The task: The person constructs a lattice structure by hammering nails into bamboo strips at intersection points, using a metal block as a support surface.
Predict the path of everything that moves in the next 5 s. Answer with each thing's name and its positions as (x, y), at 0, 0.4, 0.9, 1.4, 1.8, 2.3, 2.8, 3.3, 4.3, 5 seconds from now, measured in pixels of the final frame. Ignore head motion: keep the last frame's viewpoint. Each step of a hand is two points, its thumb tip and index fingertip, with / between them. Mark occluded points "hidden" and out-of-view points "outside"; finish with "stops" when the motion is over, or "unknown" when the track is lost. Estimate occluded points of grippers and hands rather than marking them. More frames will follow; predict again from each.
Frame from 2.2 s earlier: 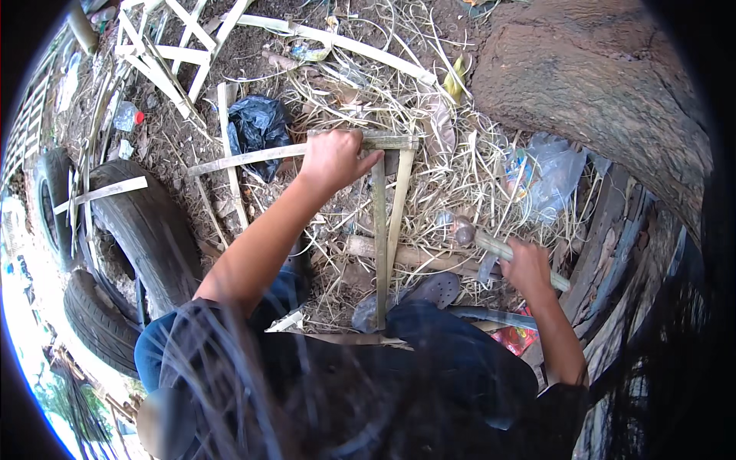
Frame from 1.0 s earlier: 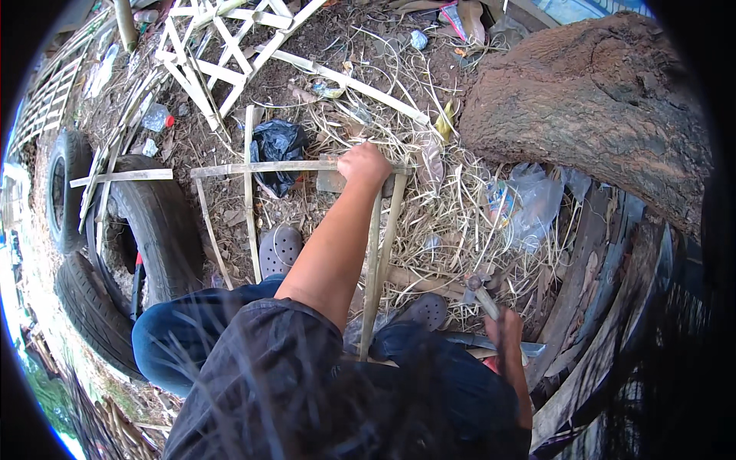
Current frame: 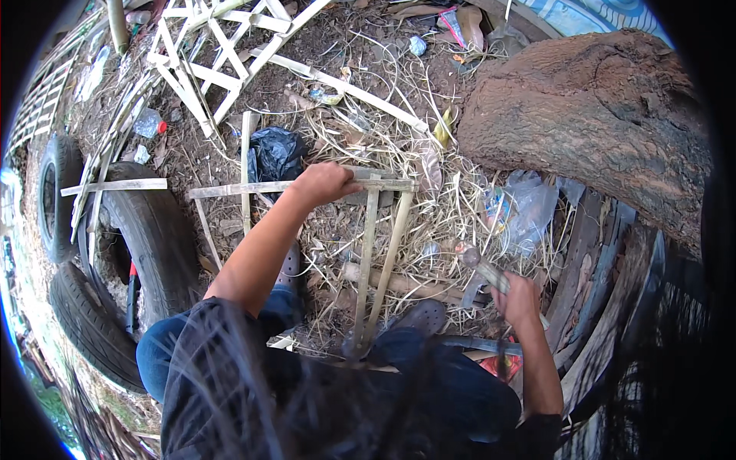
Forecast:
hammer with a bamboo handle: (490, 273) (465, 264) (427, 216) (422, 209) (425, 214) (416, 212) (415, 206) (425, 210) (387, 167) (399, 171)
frame of nailed bamboo strips: (301, 185) (300, 180) (294, 170) (296, 164) (299, 159) (297, 159) (293, 160) (295, 165) (294, 165) (299, 153)
right hand: (495, 289)/(500, 286) (471, 275)/(479, 272) (426, 228)/(434, 226) (421, 219)/(426, 220) (424, 224)/(428, 225) (419, 220)/(424, 220) (421, 219)/(427, 219) (421, 220)/(427, 220) (377, 181)/(384, 184) (373, 192)/(386, 194)

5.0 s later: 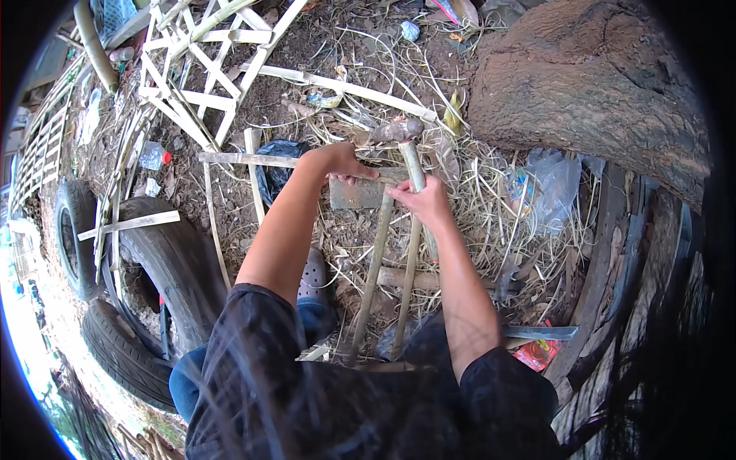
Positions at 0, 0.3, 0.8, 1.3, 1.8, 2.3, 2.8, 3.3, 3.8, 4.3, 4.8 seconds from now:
hammer with a bamboo handle: (414, 167) (416, 169) (426, 202) (406, 176) (401, 167) (402, 164) (410, 175) (402, 170) (401, 166) (403, 170) (403, 163)
frame of nailed bamboo strips: (308, 163) (313, 164) (309, 178) (308, 181) (307, 190) stops
right hand: (391, 192)/(405, 192) (396, 195)/(407, 195) (412, 216)/(424, 210) (397, 190)/(415, 176) (394, 183)/(413, 171) (394, 181)/(414, 170) (395, 195)/(416, 175) (393, 182)/(414, 177) (395, 177)/(415, 173) (391, 185)/(416, 174) (392, 177)/(420, 169)

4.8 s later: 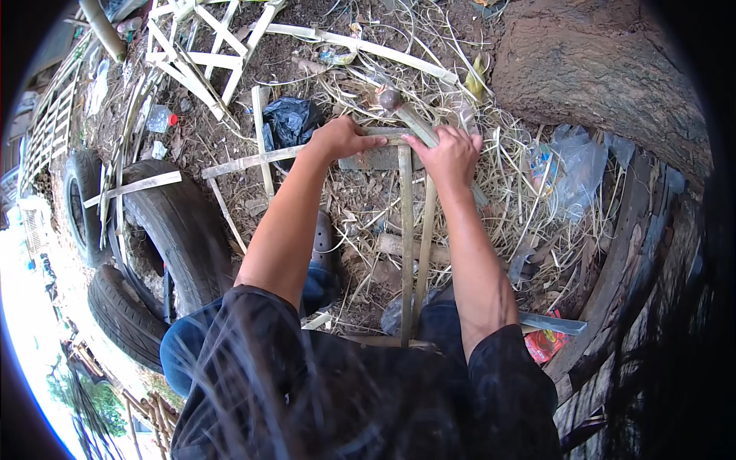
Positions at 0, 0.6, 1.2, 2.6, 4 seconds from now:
hammer with a bamboo handle: (419, 125) (456, 164) (449, 159) (448, 170) (523, 197)
right hand: (406, 139)/(437, 133) (455, 177)/(463, 186) (454, 177)/(461, 179) (459, 183)/(465, 173) (526, 212)/(536, 198)

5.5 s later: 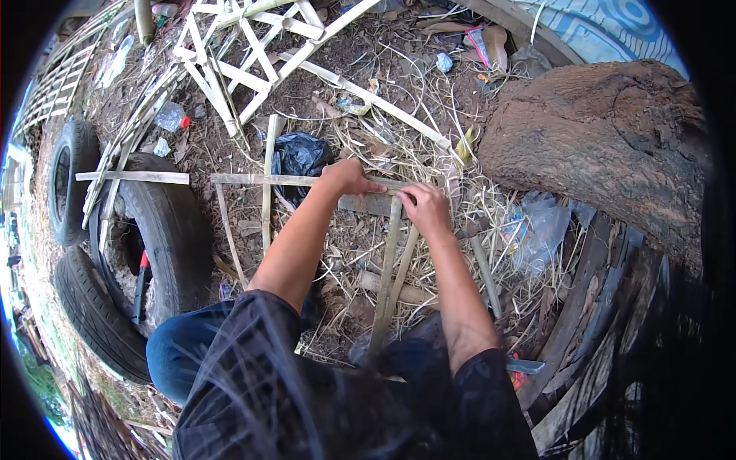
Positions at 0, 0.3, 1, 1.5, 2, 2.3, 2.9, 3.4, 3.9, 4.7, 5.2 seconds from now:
hammer with a bamboo handle: (483, 267) (483, 267) (483, 267) (483, 267) (483, 267) (483, 267) (481, 260) (490, 261) (437, 227) (438, 229) (435, 234)
left hand: (386, 194)/(359, 192) (385, 194)/(357, 188) (385, 193)/(362, 185) (383, 194)/(365, 182) (397, 197)/(396, 189) (398, 196)/(395, 190) (399, 194)/(395, 189) (402, 197)/(396, 184) (400, 197)/(391, 184) (397, 194)/(393, 182) (396, 190)/(393, 184)
right hand: (401, 195)/(406, 191) (402, 190)/(406, 192) (404, 195)/(409, 188) (403, 195)/(408, 187) (411, 201)/(409, 187) (417, 200)/(416, 188) (483, 287)/(494, 280) (490, 287)/(495, 290) (444, 262)/(450, 270) stops

